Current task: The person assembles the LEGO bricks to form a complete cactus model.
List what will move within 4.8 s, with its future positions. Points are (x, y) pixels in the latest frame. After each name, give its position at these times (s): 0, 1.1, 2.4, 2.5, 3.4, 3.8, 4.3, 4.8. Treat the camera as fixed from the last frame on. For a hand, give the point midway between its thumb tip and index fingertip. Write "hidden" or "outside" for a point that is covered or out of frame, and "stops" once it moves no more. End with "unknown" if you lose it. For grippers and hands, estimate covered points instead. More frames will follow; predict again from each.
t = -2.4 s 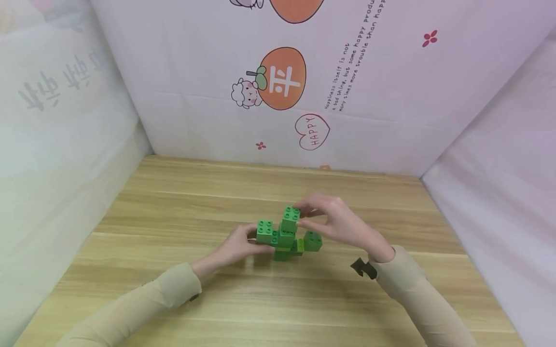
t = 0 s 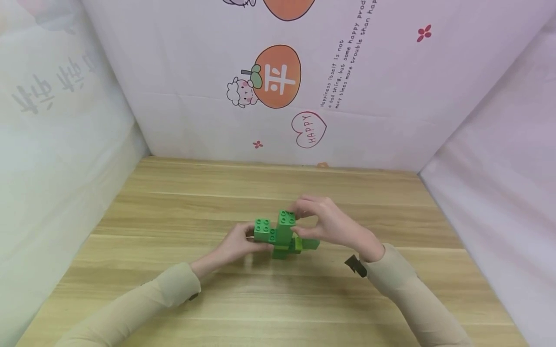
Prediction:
green LEGO cactus model: (282, 242) (283, 242) (283, 242) (283, 241) (283, 228) (282, 224) stops
green square LEGO brick: (287, 221) (287, 220) (287, 219) (287, 218) (285, 193) (284, 188) (281, 187) (281, 192)
left hand: (281, 239) (280, 240) (271, 237) (271, 236) (271, 220) stops
right hand: (299, 224) (307, 223) (324, 236) (324, 236) (321, 218) (321, 212) (318, 211) (317, 216)

